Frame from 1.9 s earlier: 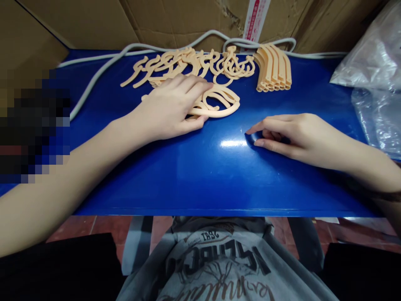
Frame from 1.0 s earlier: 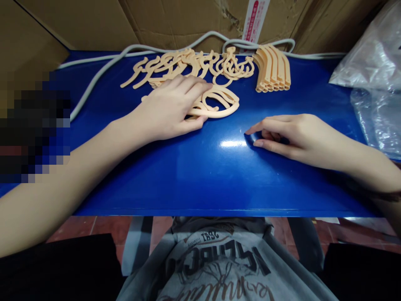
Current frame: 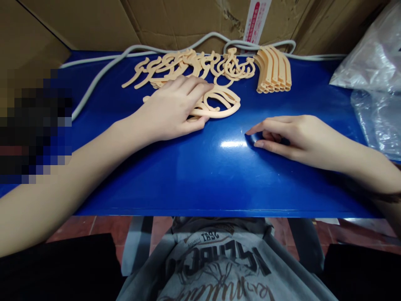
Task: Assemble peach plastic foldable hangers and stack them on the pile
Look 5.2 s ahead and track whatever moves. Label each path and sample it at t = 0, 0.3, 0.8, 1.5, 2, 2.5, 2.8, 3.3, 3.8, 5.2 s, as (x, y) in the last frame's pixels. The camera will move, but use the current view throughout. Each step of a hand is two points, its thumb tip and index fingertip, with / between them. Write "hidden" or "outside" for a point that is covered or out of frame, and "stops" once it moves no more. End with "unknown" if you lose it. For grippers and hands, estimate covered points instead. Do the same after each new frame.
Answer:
peach plastic foldable hanger: (214, 101) (214, 101) (214, 101) (214, 101) (214, 101) (216, 102) (223, 108) (233, 128) (235, 132) (245, 128)
left hand: (206, 121)/(220, 94) (207, 118)/(217, 91) (208, 117)/(219, 90) (203, 118)/(217, 90) (204, 121)/(215, 90) (203, 121)/(215, 91) (209, 128)/(221, 94) (221, 147)/(236, 118) (226, 128)/(234, 102) (229, 114)/(228, 98)
right hand: (254, 144)/(244, 139) (255, 143)/(245, 139) (255, 144)/(245, 139) (254, 143)/(244, 138) (253, 143)/(243, 138) (256, 143)/(245, 139) (260, 133)/(249, 130) (258, 123)/(252, 114) (254, 128)/(252, 126) (263, 116)/(266, 119)

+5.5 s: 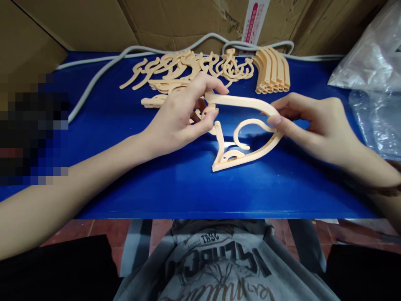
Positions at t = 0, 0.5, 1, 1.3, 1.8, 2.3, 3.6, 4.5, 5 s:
peach plastic foldable hanger: (244, 131) (245, 139) (245, 144) (248, 144) (253, 142) (256, 138) (257, 142) (250, 154) (250, 152)
left hand: (229, 112)/(225, 97) (216, 119)/(226, 110) (215, 123)/(228, 116) (219, 114)/(228, 111) (216, 123)/(228, 115) (217, 122)/(222, 117) (226, 125)/(229, 122) (227, 132)/(232, 130) (223, 131)/(225, 132)
right hand: (264, 121)/(263, 122) (259, 125)/(261, 127) (256, 132)/(252, 128) (259, 127)/(251, 122) (263, 122)/(256, 121) (266, 120)/(262, 117) (264, 119)/(263, 114) (257, 133)/(248, 126) (260, 129)/(251, 122)

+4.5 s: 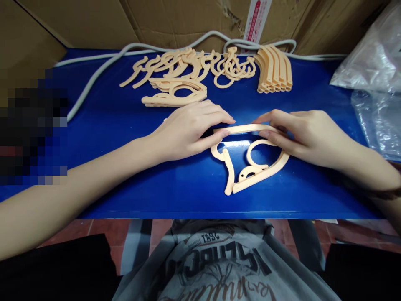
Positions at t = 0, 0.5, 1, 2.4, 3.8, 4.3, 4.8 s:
peach plastic foldable hanger: (252, 154) (252, 152) (259, 143) (258, 148) (256, 149) (257, 149) (260, 148)
left hand: (228, 132)/(233, 129) (225, 131)/(226, 132) (225, 128)/(221, 130) (226, 137)/(223, 137) (225, 138)/(222, 137) (224, 138)/(223, 136) (224, 135)/(225, 132)
right hand: (259, 133)/(250, 126) (262, 128)/(253, 122) (269, 122)/(264, 116) (262, 128)/(256, 125) (263, 133)/(260, 135) unknown

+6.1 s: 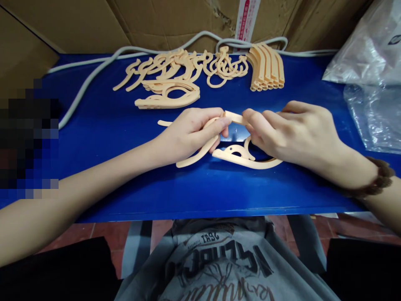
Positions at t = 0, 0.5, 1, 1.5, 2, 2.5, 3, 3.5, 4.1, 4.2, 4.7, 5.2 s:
peach plastic foldable hanger: (247, 142) (253, 148) (256, 153) (255, 143) (245, 139) (232, 142) (233, 135) (248, 131) (243, 132) (243, 136) (241, 140) (175, 65)
left hand: (233, 120)/(224, 138) (237, 126)/(222, 141) (239, 129)/(217, 136) (230, 117)/(214, 127) (241, 98)/(209, 112) (249, 114)/(211, 106) (248, 113)/(228, 116) (239, 180)/(231, 151) (224, 143)/(231, 135) (227, 146)/(240, 129) (226, 153)/(252, 125) (185, 89)/(169, 24)
right hand: (249, 125)/(236, 117) (241, 123)/(249, 131) (244, 117)/(250, 121) (246, 117)/(245, 111) (238, 138)/(238, 100) (230, 144)/(228, 105) (239, 134)/(230, 107) (248, 116)/(239, 101) (246, 125)/(240, 117) (243, 132)/(238, 120) (240, 148)/(234, 129) (253, 118)/(249, 109)

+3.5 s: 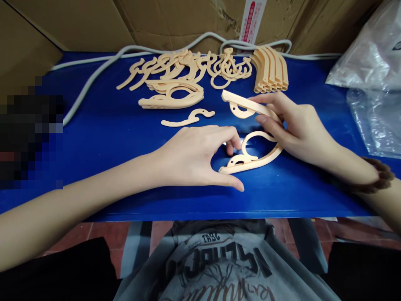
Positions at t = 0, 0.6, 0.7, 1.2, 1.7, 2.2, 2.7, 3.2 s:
peach plastic foldable hanger: (252, 134) (246, 135) (246, 138) (245, 143) (180, 66) (171, 87) stops
left hand: (242, 182)/(234, 153) (227, 145)/(233, 137) (230, 148)/(243, 131) (229, 155)/(256, 128) (190, 90)/(175, 25) (177, 107)/(174, 72) (181, 104)/(182, 73) (178, 104)/(175, 69)
right hand: (252, 118)/(242, 103) (249, 127)/(243, 119) (246, 135)/(242, 122) (244, 151)/(237, 131) (257, 121)/(252, 112) (252, 129)/(246, 126) (253, 131)/(245, 129) (253, 131)/(245, 130)

